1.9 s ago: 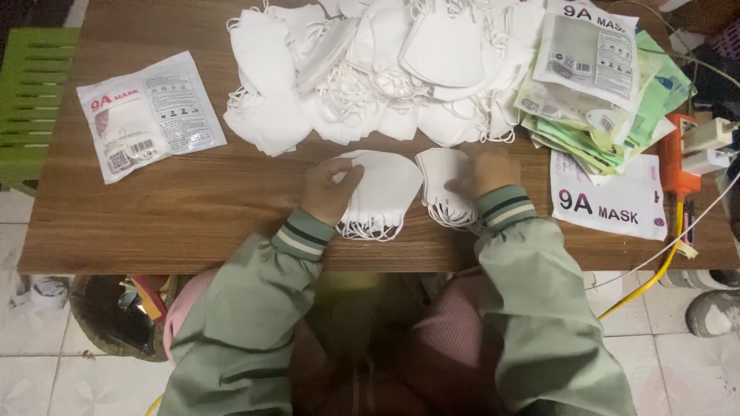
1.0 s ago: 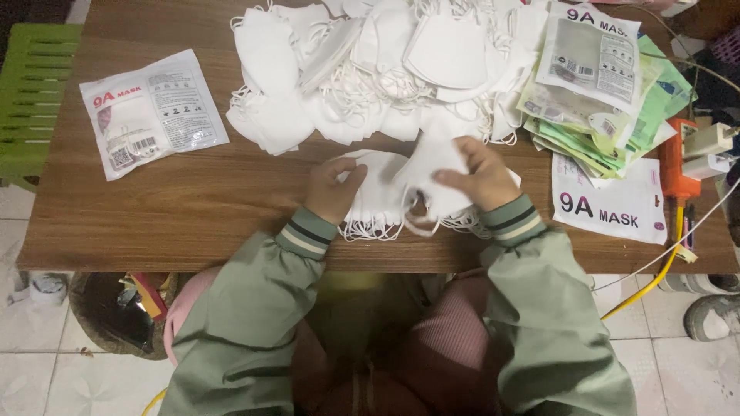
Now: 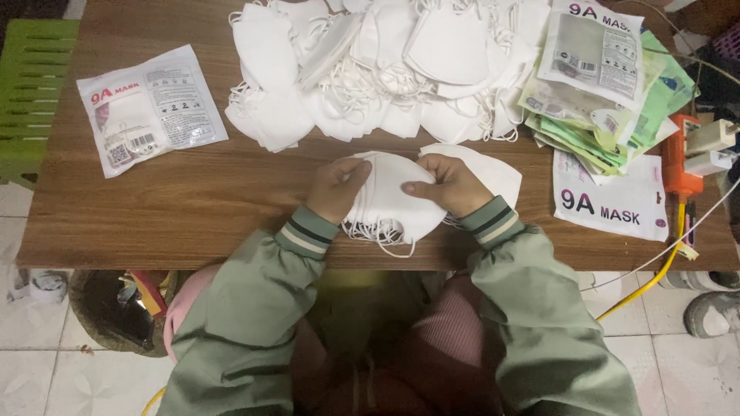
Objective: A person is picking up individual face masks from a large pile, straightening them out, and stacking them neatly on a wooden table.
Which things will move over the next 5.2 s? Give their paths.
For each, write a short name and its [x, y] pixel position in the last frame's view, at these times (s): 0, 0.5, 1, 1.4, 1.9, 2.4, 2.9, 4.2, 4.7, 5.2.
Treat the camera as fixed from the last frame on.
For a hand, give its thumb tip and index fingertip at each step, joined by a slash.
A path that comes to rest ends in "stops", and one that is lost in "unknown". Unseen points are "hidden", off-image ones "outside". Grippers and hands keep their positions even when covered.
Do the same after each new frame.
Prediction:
white folded face mask: [402, 196] [398, 199] [388, 187] [380, 183] [370, 177] hidden hidden hidden hidden hidden
white folded face mask: [483, 176] [483, 176] [483, 176] [460, 176] [427, 173] [391, 181] [390, 180] [362, 179] hidden hidden
white folded face mask: hidden hidden hidden hidden hidden [491, 179] [491, 179] [451, 165] [407, 187] [378, 174]
white folded face mask: hidden hidden hidden hidden hidden hidden hidden hidden [493, 178] [448, 171]
left hand: [374, 161]/[370, 160] [376, 169]/[372, 167] [372, 161]/[363, 158] [355, 160]/[352, 157] [357, 151]/[356, 152] [368, 159]/[367, 155] [368, 160]/[371, 155] [354, 158]/[359, 150] [376, 158]/[373, 151] [354, 147]/[353, 147]
right hand: [404, 187]/[408, 180] [393, 193]/[397, 181] [453, 179]/[464, 145] [465, 170]/[468, 150] [443, 154]/[446, 148] [415, 165]/[418, 162] [398, 177]/[412, 144] [460, 145]/[463, 138] [417, 160]/[420, 154] [452, 162]/[457, 145]

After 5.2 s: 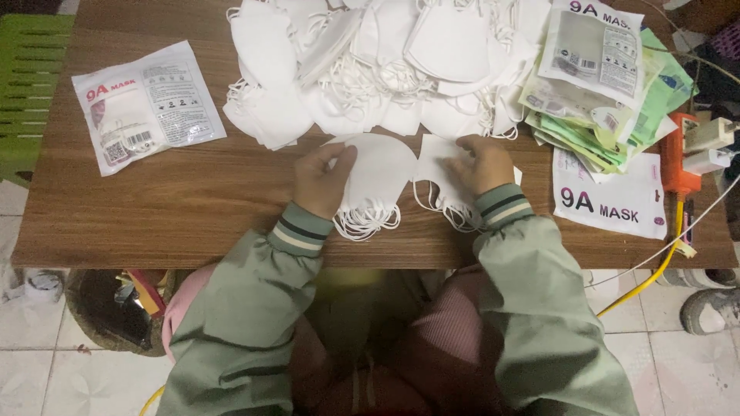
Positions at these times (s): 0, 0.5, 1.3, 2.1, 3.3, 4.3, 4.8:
white folded face mask: [449, 169] [448, 165] [400, 181] [383, 170] [373, 172] hidden hidden
white folded face mask: hidden hidden [494, 179] [465, 178] [430, 180] [387, 175] [385, 172]
left hand: [355, 144]/[354, 144] [352, 146]/[350, 145] [371, 157]/[369, 157] [363, 149]/[355, 144] [365, 153]/[359, 150] [363, 157]/[359, 154] [356, 151]/[353, 150]
right hand: [452, 159]/[458, 142] [459, 145]/[459, 133] [414, 157]/[417, 154] [466, 181]/[480, 158] [442, 155]/[445, 148] [455, 148]/[457, 140] [473, 182]/[492, 155]

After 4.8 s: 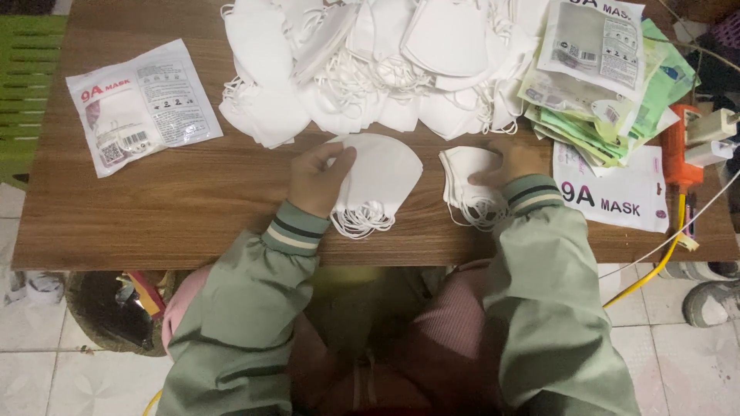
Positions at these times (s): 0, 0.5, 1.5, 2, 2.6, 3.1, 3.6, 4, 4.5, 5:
stack of white face masks: [375, 178] [373, 180] [368, 180] [369, 189] [375, 184] [289, 119] [292, 121] [360, 161] [378, 185] [383, 187]
white folded face mask: [472, 176] [472, 176] [471, 157] [398, 186] [381, 178] [285, 107] [285, 112] [358, 155] [385, 180] [390, 182]
small bunch of white face masks: hidden hidden hidden hidden hidden [358, 189] [345, 211] [458, 185] [481, 186] [481, 186]
left hand: [353, 149]/[349, 148] [356, 152]/[352, 150] [356, 149]/[351, 145] [375, 159]/[364, 152] [365, 157]/[362, 152] [228, 100]/[239, 94] [233, 101]/[241, 96] [321, 133]/[314, 129] [365, 157]/[355, 153] [370, 160]/[363, 156]
right hand: [471, 178]/[490, 150] [467, 177]/[485, 147] [483, 140]/[491, 134] [406, 166]/[409, 160] [399, 160]/[403, 158] [370, 172]/[388, 155] [353, 203]/[362, 185] [474, 180]/[489, 161] [487, 173]/[496, 156] [478, 175]/[482, 140]

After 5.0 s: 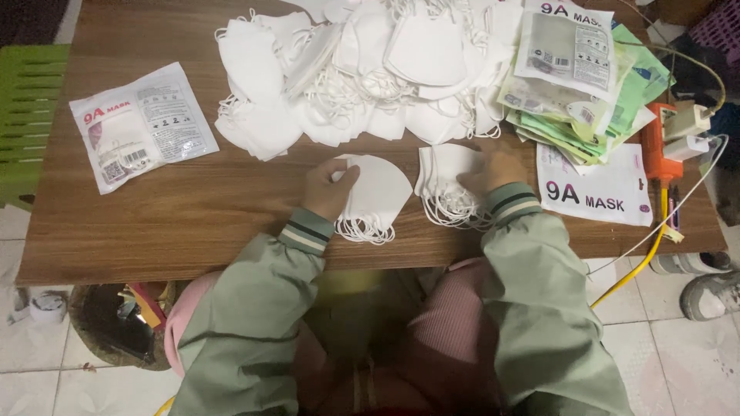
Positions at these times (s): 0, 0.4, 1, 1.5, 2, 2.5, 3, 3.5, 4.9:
stack of white face masks: [372, 193] [372, 195] [367, 184] [360, 191] [366, 198] [291, 143] [315, 153] [347, 173] [369, 188]
white folded face mask: [378, 187] [379, 190] [373, 178] [358, 184] hidden hidden hidden hidden hidden
white folded face mask: [458, 172] [458, 172] [461, 166] [404, 184] [386, 197] [293, 136] [319, 146] [352, 168] [377, 186]
thin bunch of white face masks: hidden hidden hidden hidden hidden [331, 192] [353, 191] [443, 168] [448, 174]
left hand: [358, 167]/[353, 164] [359, 164]/[336, 149] [340, 156]/[339, 148] [360, 162]/[360, 156] [370, 172]/[370, 167] [239, 135]/[193, 99] [282, 145]/[281, 129] [327, 157]/[327, 147] [353, 161]/[352, 162]
right hand: [463, 177]/[465, 144] [463, 178]/[461, 145] [477, 150]/[475, 141] [408, 165]/[408, 162] [392, 177]/[393, 174] [348, 192]/[362, 161] [379, 192]/[378, 171] [459, 180]/[471, 155] [443, 168]/[460, 137]

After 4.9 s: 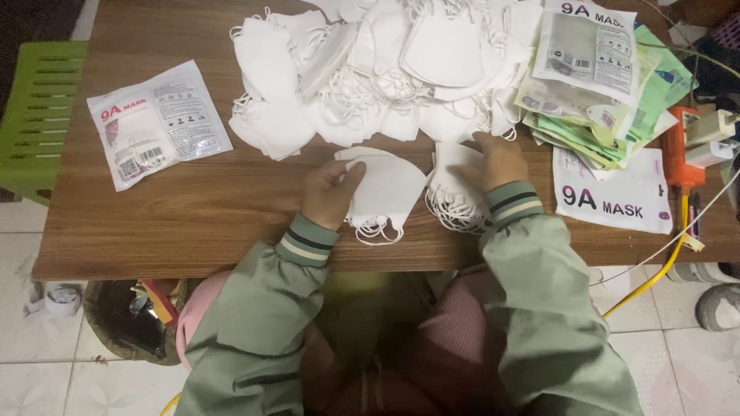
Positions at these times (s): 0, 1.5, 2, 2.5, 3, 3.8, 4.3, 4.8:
white folded face mask: [462, 169] [460, 166] [420, 187] [400, 204] [399, 208] [384, 189] stops
white folded face mask: hidden hidden hidden [477, 174] [477, 174] [477, 174] [464, 172] [465, 161]
left hand: [364, 162]/[363, 163] [360, 166]/[359, 169] [369, 167]/[365, 167] [379, 172]/[379, 174] [383, 175]/[378, 174] [367, 170]/[362, 168] stops
right hand: [455, 170]/[472, 139] [467, 149]/[468, 141] [425, 162]/[424, 160] [398, 182]/[396, 180] [398, 187]/[395, 182] [459, 177]/[469, 149] [470, 177]/[471, 152] [476, 141]/[479, 135]

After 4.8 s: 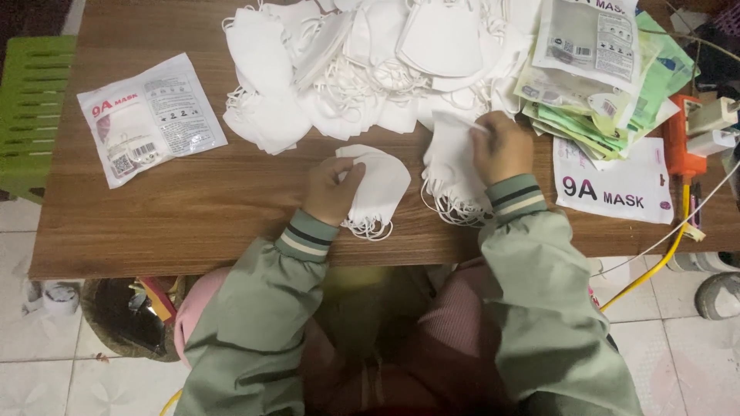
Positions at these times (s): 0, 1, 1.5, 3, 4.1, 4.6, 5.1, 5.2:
white folded face mask: [460, 153] [393, 190] [386, 188] [390, 190] [377, 181] hidden hidden hidden
white folded face mask: hidden [472, 168] [472, 168] [463, 173] [436, 178] [403, 197] [391, 192] [394, 197]
left hand: [360, 162]/[359, 162] [369, 164]/[367, 164] [366, 163]/[366, 164] [367, 165]/[367, 166] [360, 161]/[361, 159] [379, 169]/[379, 165] [372, 159]/[370, 150] [383, 176]/[367, 131]
right hand: [474, 132]/[477, 126] [402, 172]/[402, 168] [453, 153]/[455, 134] [466, 168]/[465, 156] [422, 162]/[421, 158] [395, 181]/[395, 175] [383, 184]/[384, 171] [385, 183]/[386, 174]

